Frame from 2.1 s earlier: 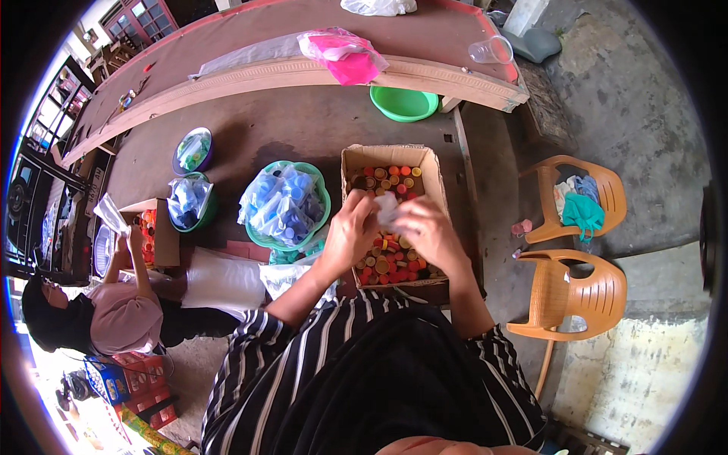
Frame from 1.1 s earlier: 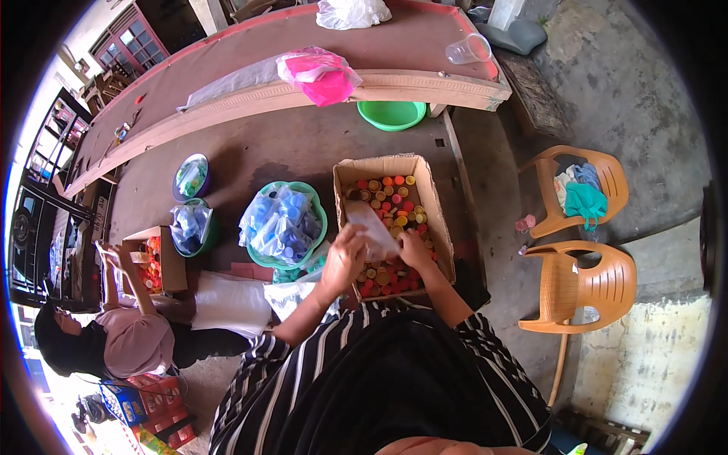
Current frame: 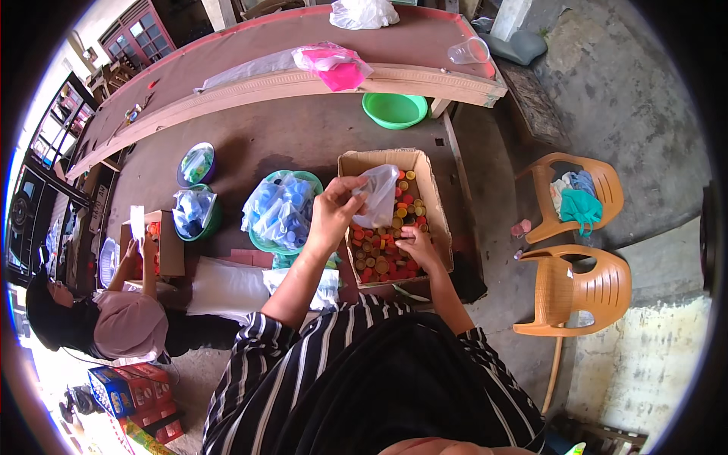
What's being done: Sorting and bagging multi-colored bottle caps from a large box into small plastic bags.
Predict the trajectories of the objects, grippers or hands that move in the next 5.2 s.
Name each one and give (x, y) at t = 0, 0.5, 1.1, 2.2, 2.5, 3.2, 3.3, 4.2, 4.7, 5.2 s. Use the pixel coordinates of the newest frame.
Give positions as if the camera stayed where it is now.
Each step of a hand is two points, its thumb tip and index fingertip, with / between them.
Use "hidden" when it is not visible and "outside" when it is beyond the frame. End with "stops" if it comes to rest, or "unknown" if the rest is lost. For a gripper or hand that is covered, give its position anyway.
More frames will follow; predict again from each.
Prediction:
clear plastic bag: (375, 196) (352, 197) (342, 210) (368, 219) (366, 205) (368, 159) (370, 155) (372, 147) (360, 189) (300, 232)
left hand: (362, 194)/(364, 181) (295, 174)/(301, 162) (322, 211)/(323, 197) (357, 227)/(362, 202) (355, 201)/(366, 176) (357, 131)/(360, 120) (355, 129)/(358, 119) (356, 132)/(354, 121) (342, 198)/(343, 176) (275, 246)/(269, 223)
right hand: (398, 239)/(401, 228) (397, 231)/(388, 226) (403, 224)/(406, 219) (368, 235)/(370, 227) (384, 206)/(391, 195) (409, 216)/(410, 213) (406, 217)/(408, 213) (402, 220)/(400, 212) (434, 216)/(439, 197) (446, 241)/(452, 240)

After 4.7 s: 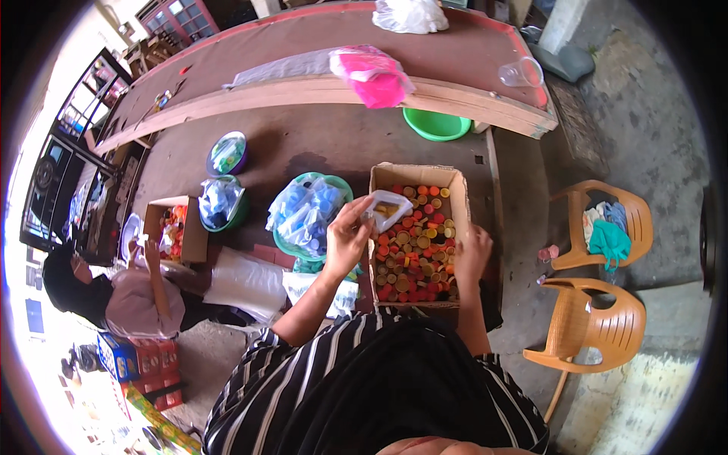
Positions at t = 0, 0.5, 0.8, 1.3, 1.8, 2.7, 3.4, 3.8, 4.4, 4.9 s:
clear plastic bag: (388, 210) (320, 253) (312, 267) (354, 291) (354, 296) (369, 260) (352, 251) (411, 267) (413, 283) (430, 283)
large cardboard box of bottle caps: (417, 237) (415, 234) (419, 237) (429, 238) (434, 237) (425, 227) (424, 226) (428, 225) (418, 232) (418, 232)
left hand: (368, 218)/(372, 195) (293, 263)/(289, 240) (296, 278)/(292, 256) (324, 296)/(328, 276) (331, 303)/(339, 284) (344, 271)/(350, 246) (336, 263)/(339, 236) (385, 273)/(398, 248) (390, 290)/(403, 264) (391, 307)/(401, 269)
right hand: (462, 240)/(470, 221) (469, 267)/(476, 265) (483, 267)/(491, 261) (478, 271)/(487, 267) (480, 272)/(489, 264) (470, 268)/(472, 270) (466, 268)/(474, 256) (470, 273)/(476, 265) (418, 289)/(427, 263) (459, 273)/(464, 266)

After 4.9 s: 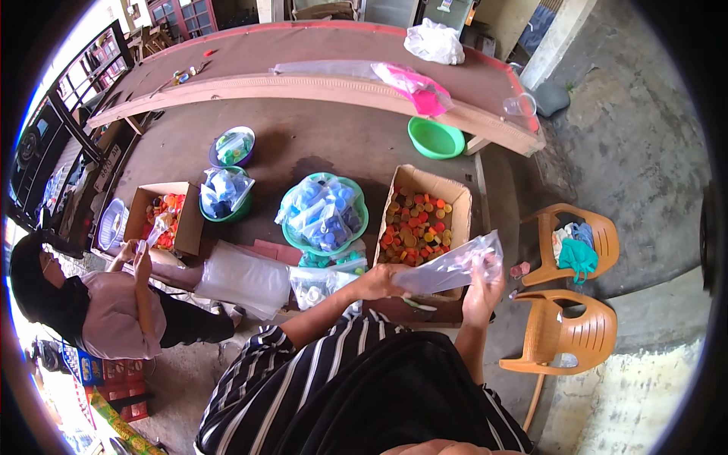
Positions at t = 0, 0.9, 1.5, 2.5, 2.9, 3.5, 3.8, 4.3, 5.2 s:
clear plastic bag: (448, 268) (442, 259) (412, 259) (386, 211) (377, 219) (373, 232) (378, 232) (389, 225) (399, 229)
left hand: (409, 294)/(415, 262) (397, 263)/(401, 262) (409, 253)/(401, 225) (359, 197)/(365, 186) (345, 206)/(343, 194) (345, 234)/(340, 219) (351, 236)/(346, 220) (367, 227)/(362, 210) (382, 230)/(379, 212)
right hand: (476, 256)/(480, 250) (478, 248)/(482, 237) (410, 266)/(420, 243) (398, 249)/(401, 237) (395, 250)/(397, 243) (388, 253)/(394, 244) (390, 250)/(395, 241) (410, 214)/(406, 209) (415, 220)/(412, 214)

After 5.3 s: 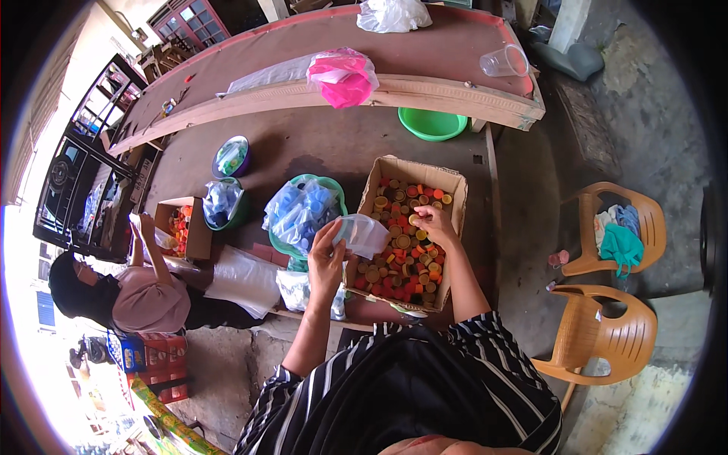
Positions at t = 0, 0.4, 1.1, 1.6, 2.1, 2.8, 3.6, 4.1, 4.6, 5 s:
clear plastic bag: (363, 235) (371, 235) (369, 231) (376, 226) (373, 228) (374, 229) (374, 228) (374, 231) (373, 225) (370, 233)
yellow bottle cap: (413, 217) (378, 213) hidden hidden hidden hidden hidden hidden hidden hidden
yellow bottle cap: hidden hidden (408, 200) (378, 221) hidden hidden hidden hidden hidden hidden
left hand: (343, 239)/(341, 217) (356, 238)/(355, 212) (350, 233)/(352, 205) (358, 226)/(361, 198) (355, 231)/(358, 201) (351, 233)/(357, 203) (355, 225)/(360, 196) (356, 236)/(361, 207) (356, 229)/(362, 198) (353, 240)/(357, 210)
right hand: (414, 217)/(414, 206) (384, 215)/(382, 202) (409, 196)/(410, 193) (398, 183)/(395, 179) (403, 189)/(404, 187) (404, 198)/(403, 197) (375, 199)/(376, 188) (409, 203)/(410, 195) (382, 198)/(378, 188) (405, 204)/(400, 200)

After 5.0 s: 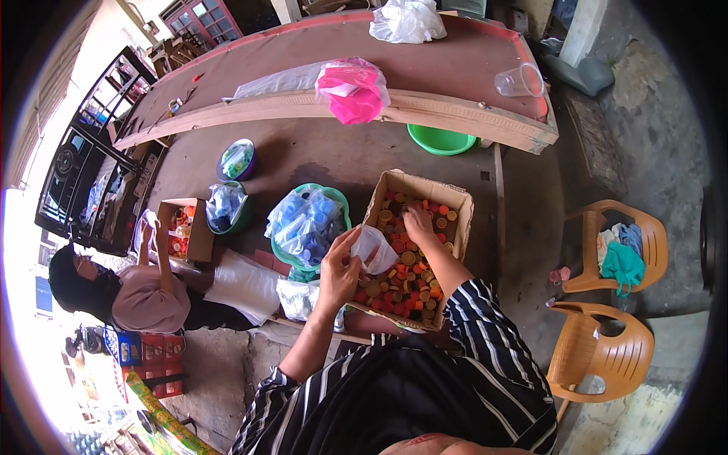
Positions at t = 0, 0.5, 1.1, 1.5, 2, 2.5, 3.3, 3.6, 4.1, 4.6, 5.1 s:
left hand: (355, 257)/(361, 226) (359, 254)/(366, 224) (360, 248)/(365, 219) (360, 254)/(367, 224) (364, 241)/(368, 212) (360, 255)/(366, 223) (356, 259)/(359, 228) (360, 259)/(363, 229) (364, 255)/(366, 225) stops
right hand: (409, 217)/(405, 212) (405, 225)/(412, 218) (411, 228)/(409, 220) (406, 210)/(405, 208) (404, 200)/(402, 197) (432, 210)/(432, 207) (420, 234)/(414, 232) (423, 226)/(422, 221) (407, 216)/(408, 210) (427, 230)/(431, 227) (413, 226)/(416, 220)

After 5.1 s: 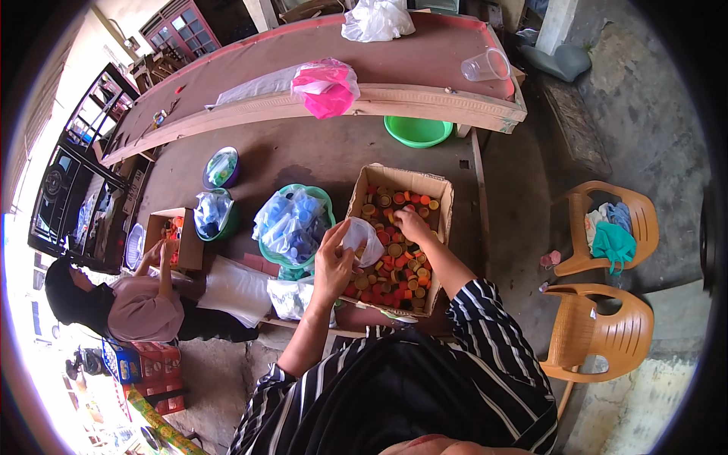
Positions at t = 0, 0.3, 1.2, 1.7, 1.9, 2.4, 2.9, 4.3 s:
clear plastic bag: (363, 242) (364, 241) (358, 244) (363, 242) (362, 243) (369, 307) (394, 299) (393, 310)
left hand: (346, 249)/(348, 220) (347, 251)/(349, 220) (342, 250)/(343, 219) (346, 245)/(352, 218) (345, 246)/(352, 222) (377, 310)/(375, 276) (383, 305)/(381, 305) (380, 310)/(379, 303)
right hand: (393, 220)/(396, 214) (400, 232)/(400, 226) (417, 241)/(416, 239) (376, 232)/(373, 210) (373, 244)/(368, 207) (377, 311)/(378, 298) (403, 312)/(407, 279) (402, 306)/(409, 298)

